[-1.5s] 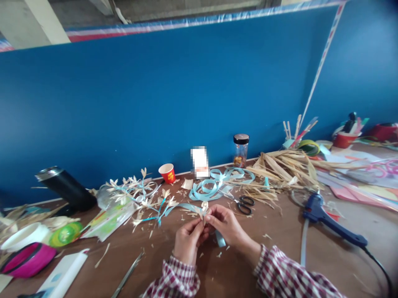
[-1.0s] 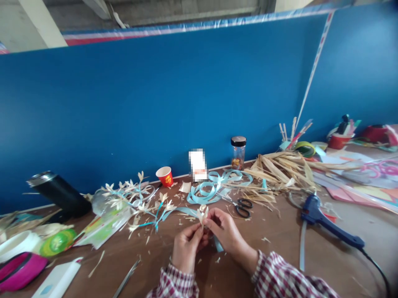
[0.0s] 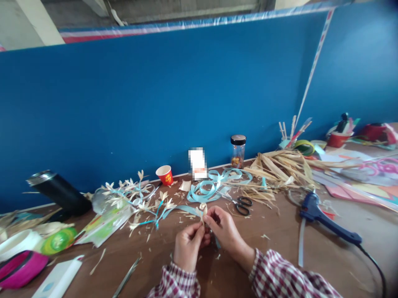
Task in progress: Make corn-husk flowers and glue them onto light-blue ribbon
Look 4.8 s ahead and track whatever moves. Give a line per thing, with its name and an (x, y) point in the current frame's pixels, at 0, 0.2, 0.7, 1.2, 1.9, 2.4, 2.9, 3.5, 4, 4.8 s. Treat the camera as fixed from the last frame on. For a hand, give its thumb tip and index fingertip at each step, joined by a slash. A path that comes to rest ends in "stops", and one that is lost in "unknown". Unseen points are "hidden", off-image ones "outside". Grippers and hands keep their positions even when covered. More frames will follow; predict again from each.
cream corn-husk flower: (203, 214) (203, 213) (202, 214) (198, 214) (200, 214) (201, 215) (200, 215) (199, 214) (192, 213) (192, 214)
left hand: (205, 225)/(206, 223) (206, 226)/(206, 223) (204, 225)/(204, 227) (200, 223)/(202, 223) (202, 223)/(200, 221) (202, 225)/(201, 220) (201, 224)/(202, 223) (201, 224)/(199, 223) (194, 219)/(196, 224) (194, 219)/(197, 223)
right hand: (206, 216)/(208, 221) (205, 216)/(208, 220) (204, 218)/(206, 222) (204, 219)/(201, 219) (204, 219)/(203, 224) (203, 219)/(202, 225) (201, 219)/(202, 224) (201, 221)/(202, 225) (199, 227)/(200, 227) (199, 230)/(200, 234)

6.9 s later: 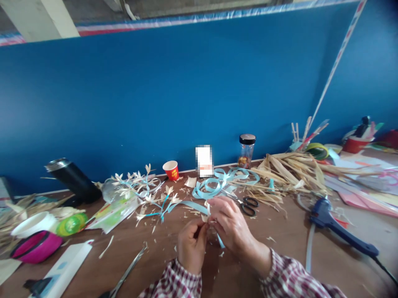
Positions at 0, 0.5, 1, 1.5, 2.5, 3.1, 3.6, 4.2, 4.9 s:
cream corn-husk flower: (206, 216) (207, 215) (206, 212) (202, 209) (202, 209) (201, 210) (201, 210) (200, 211) (203, 213)
left hand: (206, 224)/(209, 226) (207, 224)/(210, 224) (210, 221)/(211, 225) (204, 216)/(201, 218) (205, 218)/(202, 217) (205, 217)/(203, 217) (205, 218)/(204, 217) (204, 218)/(202, 217) (207, 220)/(206, 216)

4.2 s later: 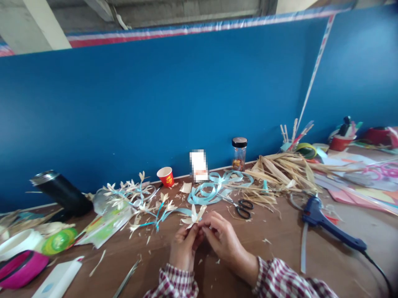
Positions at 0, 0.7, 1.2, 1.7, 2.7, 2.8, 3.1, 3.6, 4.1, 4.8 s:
blue hot glue gun: (318, 216) (318, 216) (318, 216) (318, 216) (359, 211) (342, 216) (286, 227) (242, 233) (238, 230) (236, 229)
left hand: (199, 225)/(197, 224) (202, 227)/(201, 223) (202, 226)/(199, 222) (201, 230)/(198, 222) (205, 229)/(201, 225) (205, 228)/(201, 225) (205, 228)/(201, 226) (204, 228)/(203, 229) stops
right hand: (206, 228)/(200, 228) (205, 226)/(204, 228) (207, 225)/(204, 227) outside (369, 225)/(356, 225) (357, 229)/(343, 236) (301, 238)/(295, 256) (252, 244)/(246, 254) (245, 242)/(243, 252) (242, 237)/(245, 255)

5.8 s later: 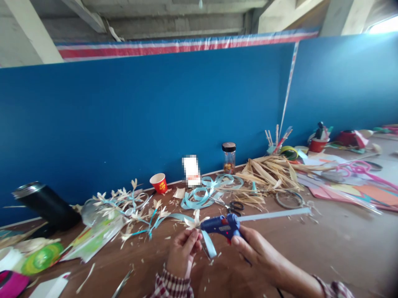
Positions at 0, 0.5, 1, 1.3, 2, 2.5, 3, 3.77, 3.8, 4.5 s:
blue hot glue gun: (226, 227) (227, 227) (232, 225) (252, 221) (300, 209) stops
left hand: (198, 231)/(197, 234) (198, 232)/(197, 234) (197, 231)/(195, 231) (198, 231)/(193, 229) (197, 235)/(191, 226) (196, 231)/(193, 230) (200, 232)/(198, 231) (195, 228)/(190, 229) (195, 228)/(190, 229) (197, 231)/(197, 232)
right hand: (233, 237)/(225, 238) (233, 238)/(225, 237) (241, 235)/(233, 241) (259, 233)/(250, 225) (311, 218)/(314, 216) (205, 242)/(205, 237) (200, 229)/(201, 234) (218, 214)/(216, 209) (217, 213)/(213, 210) (200, 226)/(200, 229)

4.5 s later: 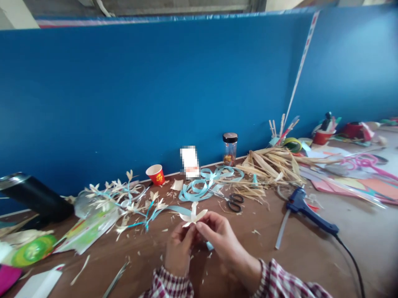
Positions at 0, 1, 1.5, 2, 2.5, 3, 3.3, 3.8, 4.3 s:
cream corn-husk flower: (193, 218) (198, 226) (197, 222) (197, 220) (195, 221) stops
left hand: (196, 226)/(195, 226) (203, 233)/(202, 229) (201, 230)/(198, 227) stops
right hand: (199, 221)/(199, 224) (201, 232)/(204, 232) (201, 228)/(204, 231) (200, 226)/(203, 228) (200, 229)/(201, 229) stops

